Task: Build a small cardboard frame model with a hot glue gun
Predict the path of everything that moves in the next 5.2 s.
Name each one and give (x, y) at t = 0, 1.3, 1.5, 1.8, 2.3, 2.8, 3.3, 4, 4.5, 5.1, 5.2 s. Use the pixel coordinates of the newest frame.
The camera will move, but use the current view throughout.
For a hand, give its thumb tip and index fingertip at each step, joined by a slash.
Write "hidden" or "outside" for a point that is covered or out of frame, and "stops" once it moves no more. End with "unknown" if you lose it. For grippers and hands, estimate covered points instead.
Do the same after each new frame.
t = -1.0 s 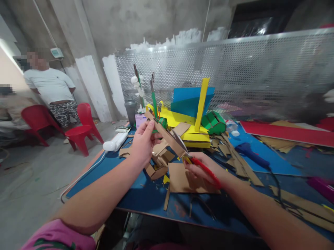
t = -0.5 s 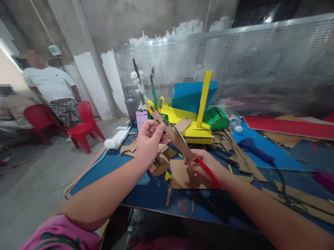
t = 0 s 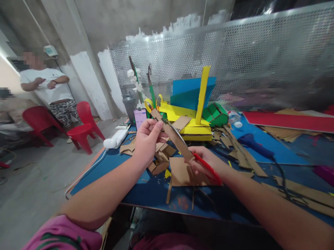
red and yellow scissors: (195, 156) (193, 157) (194, 157) (197, 161) (198, 164) (198, 162) (197, 166) (197, 150) (193, 158) (194, 155) (195, 153)
slotted cardboard strip: (173, 135) (180, 146) (181, 146) (184, 147) (183, 146) (180, 144) (181, 146) stops
left hand: (166, 122)/(157, 126) (174, 126)/(166, 134) (174, 126)/(167, 134) (175, 126)/(167, 135) (174, 126)/(168, 133) (171, 125)/(166, 132) (173, 126)/(167, 133) (172, 126)/(166, 134) (174, 127)/(169, 135) (174, 127)/(166, 136) (173, 127)/(166, 136)
right hand: (185, 168)/(185, 164) (183, 165)/(186, 165) (182, 165)/(185, 165) (183, 163)/(187, 165) (183, 164)/(189, 166) (186, 165)/(188, 166) (184, 162)/(188, 167) (184, 157)/(191, 159) (183, 166)/(189, 166) (182, 159)/(189, 164) (182, 156)/(190, 162)

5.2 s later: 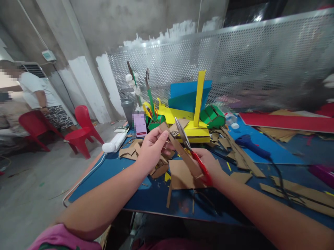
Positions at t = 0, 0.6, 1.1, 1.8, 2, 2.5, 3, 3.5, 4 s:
red and yellow scissors: (194, 156) (194, 157) (195, 158) (193, 158) (197, 152) (199, 163) (196, 174) stops
slotted cardboard strip: (181, 150) (179, 149) (180, 152) (180, 153) (181, 153) (172, 142) (181, 152) (188, 153) (194, 153)
long printed cardboard strip: (174, 129) (174, 129) (174, 129) (174, 129) (174, 129) (174, 129) (174, 129) (172, 132) (162, 134)
left hand: (172, 130)/(165, 139) (169, 129)/(166, 136) (171, 131)/(166, 141) (175, 133)/(164, 143) (175, 134)/(166, 143) (166, 127)/(161, 133) (180, 142)/(175, 143) (157, 146)/(160, 136) (148, 143)/(140, 143)
right hand: (181, 159)/(189, 165) (188, 169)/(191, 168) (183, 166)/(191, 169) (184, 164)/(190, 168) (185, 153)/(195, 161) (195, 169)/(202, 165) (186, 160)/(183, 154) (186, 157)/(181, 151) (190, 156)/(183, 150)

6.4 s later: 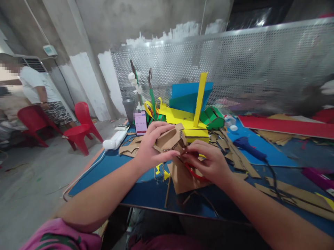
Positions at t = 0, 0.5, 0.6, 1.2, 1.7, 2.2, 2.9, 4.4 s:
slotted cardboard strip: (185, 149) (189, 155) (192, 154) (200, 147) (195, 150) (194, 151) (192, 147) (181, 154)
cardboard frame model: (171, 142) (174, 149) (175, 152) (176, 152) (178, 153) (180, 160) (182, 152) (178, 160)
left hand: (180, 157)/(176, 127) (186, 175)/(182, 129) (186, 181)/(180, 127) (182, 172)/(187, 136) (179, 170)/(184, 137) (180, 178)/(189, 147) (175, 172)/(179, 138) (164, 142)/(168, 135)
right hand: (185, 153)/(184, 154) (191, 161)/(194, 163) (194, 161)/(198, 164) (199, 144)/(200, 145) (198, 150)/(196, 155) (195, 157)/(197, 149) (196, 155)/(199, 153) (184, 170)/(178, 157)

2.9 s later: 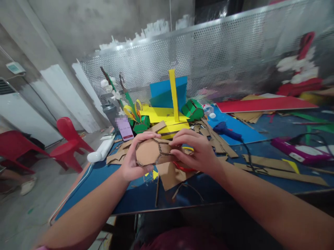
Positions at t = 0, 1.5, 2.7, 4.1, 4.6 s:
slotted cardboard strip: (165, 144) (158, 153) (155, 156) (161, 134) (160, 132)
cardboard frame model: (152, 152) (157, 159) (153, 159) (156, 154) (156, 158)
left hand: (154, 172)/(152, 138) (145, 144)/(149, 136) (144, 142)/(152, 136) (157, 141)/(144, 128) (152, 140)/(156, 140)
right hand: (170, 151)/(171, 149) (162, 168)/(156, 156) (164, 191)/(149, 160) (176, 137)/(173, 134) (190, 119)/(181, 124)

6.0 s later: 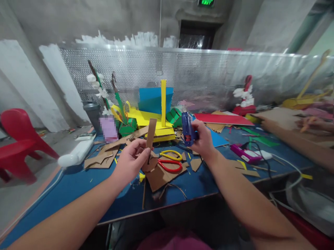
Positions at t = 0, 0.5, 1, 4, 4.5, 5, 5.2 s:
slotted cardboard strip: (150, 139) (156, 141) (157, 141) (139, 136) stops
blue hot glue gun: (187, 129) (184, 136) (185, 138) hidden hidden (173, 154) (174, 154)
left hand: (153, 149)/(150, 148) (156, 152)/(153, 150) (155, 153)/(154, 151) (144, 140)/(139, 141) (143, 139)/(138, 140) stops
right hand: (182, 138)/(186, 130) (178, 144)/(174, 143) (178, 144)/(177, 145) unknown

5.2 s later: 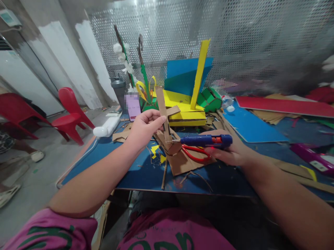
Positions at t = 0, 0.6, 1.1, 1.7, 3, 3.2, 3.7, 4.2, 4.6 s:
slotted cardboard strip: (164, 115) (161, 113) (166, 114) (178, 124) (183, 132) (194, 126) (185, 120) (183, 124) (181, 123)
cardboard frame model: (169, 142) (169, 142) (169, 142) (169, 142) (172, 141) (168, 135) (164, 123) stops
blue hot glue gun: (207, 141) (234, 120) (246, 127) stops
left hand: (167, 117)/(162, 118) (166, 116)/(159, 117) (171, 118)/(168, 119) (179, 125)/(178, 131) (163, 138)/(167, 127) (163, 123)/(164, 117) (167, 120)/(154, 101) (169, 122)/(155, 104) (170, 120)/(155, 105)
right hand: (202, 153)/(207, 152) (223, 129)/(227, 129) (239, 118)/(248, 120) (178, 119)/(174, 122) (179, 126)/(177, 128) (186, 119)/(183, 121) (183, 123)/(182, 119) (180, 125)/(179, 121) (178, 125)/(179, 123)

